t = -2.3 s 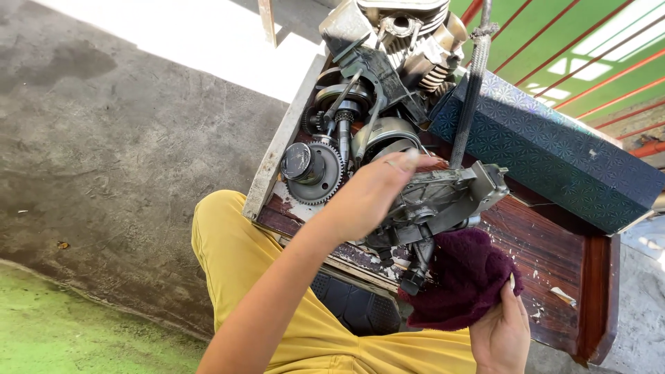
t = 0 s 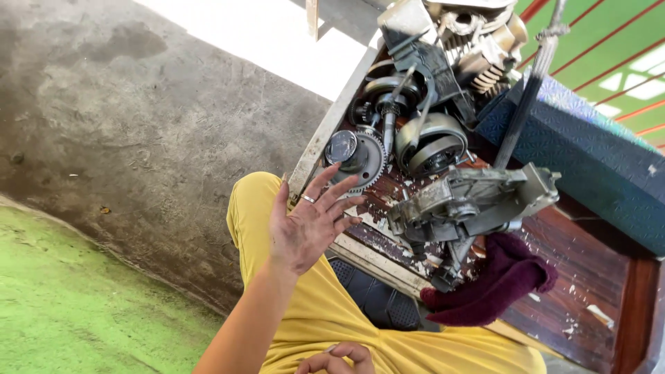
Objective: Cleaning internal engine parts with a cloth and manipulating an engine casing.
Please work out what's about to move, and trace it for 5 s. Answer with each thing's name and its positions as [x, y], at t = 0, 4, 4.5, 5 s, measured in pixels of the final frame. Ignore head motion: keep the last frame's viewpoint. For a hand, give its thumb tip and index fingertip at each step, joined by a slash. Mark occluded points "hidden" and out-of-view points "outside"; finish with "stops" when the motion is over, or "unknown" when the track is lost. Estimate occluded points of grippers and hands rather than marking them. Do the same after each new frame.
grey metal engine casing cover: [465, 211] [465, 211] [465, 211] [468, 225]

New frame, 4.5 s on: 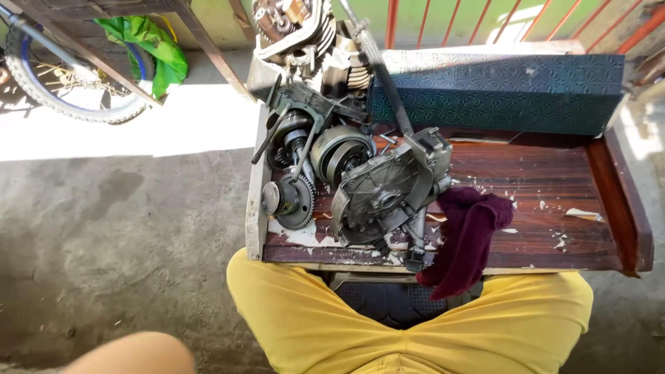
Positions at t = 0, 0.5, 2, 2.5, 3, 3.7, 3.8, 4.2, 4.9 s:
grey metal engine casing cover: [390, 193] [397, 205] [402, 201] [416, 201] [417, 193] [417, 198] [420, 192] [418, 193] [423, 198]
maroon cloth: [465, 237] [465, 237] [533, 268] [473, 269] [457, 251] [408, 274] [410, 273] [407, 305] [445, 259]

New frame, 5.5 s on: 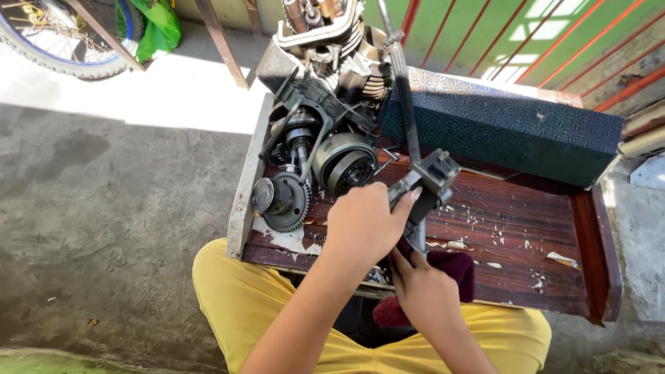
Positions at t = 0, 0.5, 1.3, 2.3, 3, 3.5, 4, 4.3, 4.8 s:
grey metal engine casing cover: [418, 199] [416, 205] [404, 203] [408, 216] [413, 245] stops
maroon cloth: [442, 275] [444, 278] [397, 301] [395, 323] [382, 329] [381, 325] [382, 321] [403, 340] [391, 315]
left hand: [407, 195]/[380, 213] [409, 195]/[386, 201] [389, 207]/[374, 205] [383, 230]/[372, 228] [374, 261]/[372, 246] [370, 257]/[372, 239] [369, 258]/[369, 241] [368, 258]/[368, 243] [364, 259]/[364, 244]
right hand: [398, 274]/[393, 245] [395, 275]/[394, 242] [398, 266]/[391, 240] [401, 279]/[392, 256] [403, 288]/[390, 277] [395, 287]/[392, 271] [401, 286]/[397, 273] [407, 287]/[402, 266] [396, 301]/[396, 278]

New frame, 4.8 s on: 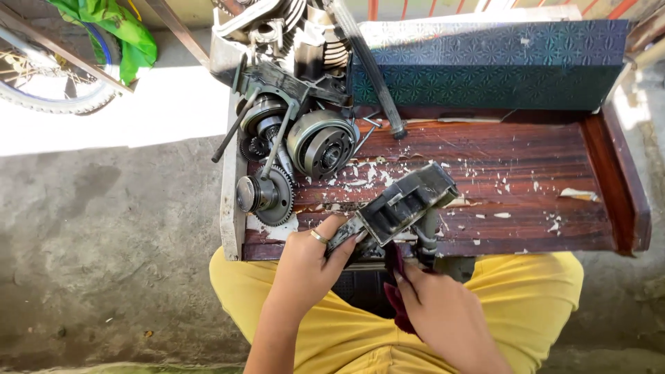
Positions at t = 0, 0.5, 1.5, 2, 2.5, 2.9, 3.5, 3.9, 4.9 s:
grey metal engine casing cover: [395, 215] [387, 204] [388, 209] [387, 205] [385, 201] [378, 198] [387, 200] stops
maroon cloth: [397, 289] [413, 291] [407, 270] [459, 248] [430, 256] [404, 298] [400, 262] [415, 243] [464, 266]
left hand: [348, 242]/[346, 225] [347, 238]/[347, 217] [347, 237]/[345, 216] [347, 233]/[345, 214] [346, 230]/[343, 216] [338, 223]/[338, 214] [345, 226]/[340, 220] stops
right hand: [398, 274]/[398, 250] [401, 245]/[390, 243] [413, 256]/[408, 249] [403, 251]/[406, 226] [372, 257]/[384, 221] [431, 307]/[423, 275] [411, 260]/[406, 244] [377, 241]/[380, 219] [504, 271]/[487, 246]

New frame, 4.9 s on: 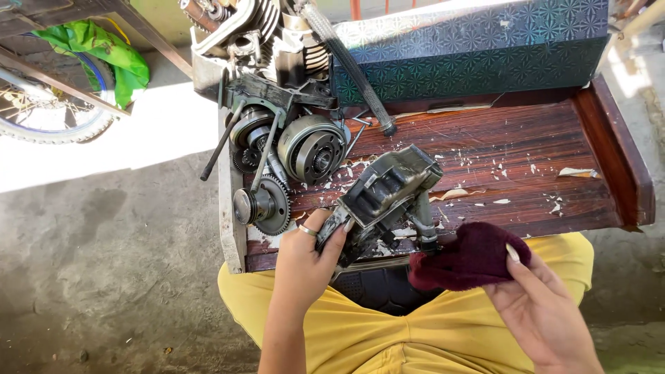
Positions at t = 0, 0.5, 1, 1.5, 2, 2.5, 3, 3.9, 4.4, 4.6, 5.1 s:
grey metal engine casing cover: [382, 203] [385, 201] [393, 202] [384, 199] [373, 192] [384, 198] [389, 198] [406, 164] [407, 154] [406, 155] [399, 166]
maroon cloth: [468, 258] [450, 271] [442, 254] [396, 253] [417, 225] [397, 248] [389, 260] [481, 232] [414, 249] [412, 253] [419, 262]
left hand: [341, 231]/[338, 222] [343, 232]/[340, 224] [348, 238]/[346, 221] [345, 232]/[341, 220] [340, 224]/[339, 212] [347, 233]/[342, 221] [356, 229]/[348, 216] [392, 154]/[377, 153] [390, 153]/[380, 141] [389, 153]/[380, 143] [380, 160]/[370, 156]
right hand: [508, 259]/[489, 235] [489, 275]/[469, 252] [391, 241]/[390, 225] [410, 244]/[413, 232] [386, 246]/[389, 217] [397, 245]/[392, 218] [394, 237]/[390, 223] [531, 216]/[528, 207] [400, 220]/[411, 191] [395, 222]/[396, 199] [424, 213]/[416, 207]

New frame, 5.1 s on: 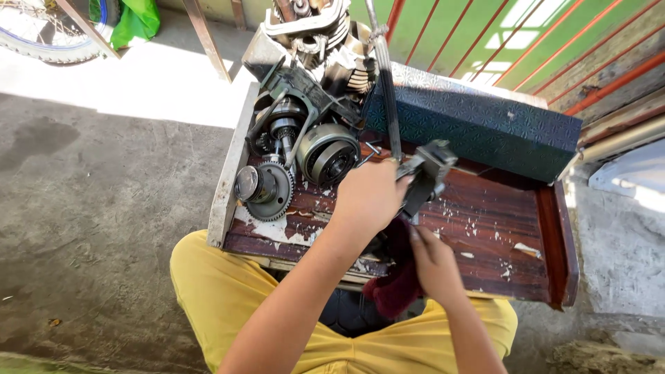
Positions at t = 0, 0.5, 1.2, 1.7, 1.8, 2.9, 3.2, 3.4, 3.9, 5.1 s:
grey metal engine casing cover: [416, 187] [418, 173] [418, 184] [417, 185] [418, 185] [377, 196] [376, 193] [378, 192] [365, 198] [368, 198]
maroon cloth: [397, 275] [403, 238] [395, 256] [387, 274] [390, 272] [371, 259] [356, 259] [355, 266] [386, 278] [369, 280]
left hand: [406, 176]/[392, 171] [403, 175]/[390, 170] [406, 182]/[392, 178] [405, 183]/[390, 181] [405, 182]/[389, 181] [369, 184]/[349, 182] [368, 182]/[353, 183] [370, 182]/[355, 183] [358, 183]/[340, 186] [358, 184]/[341, 187]
right hand: [416, 234]/[407, 229] [384, 250]/[403, 225] [382, 256]/[400, 235] [402, 249]/[394, 238] [407, 244]/[403, 240] [376, 255]/[375, 245] [362, 255]/[366, 235] [363, 249]/[366, 231] [406, 250]/[405, 235] [389, 254]/[388, 237]

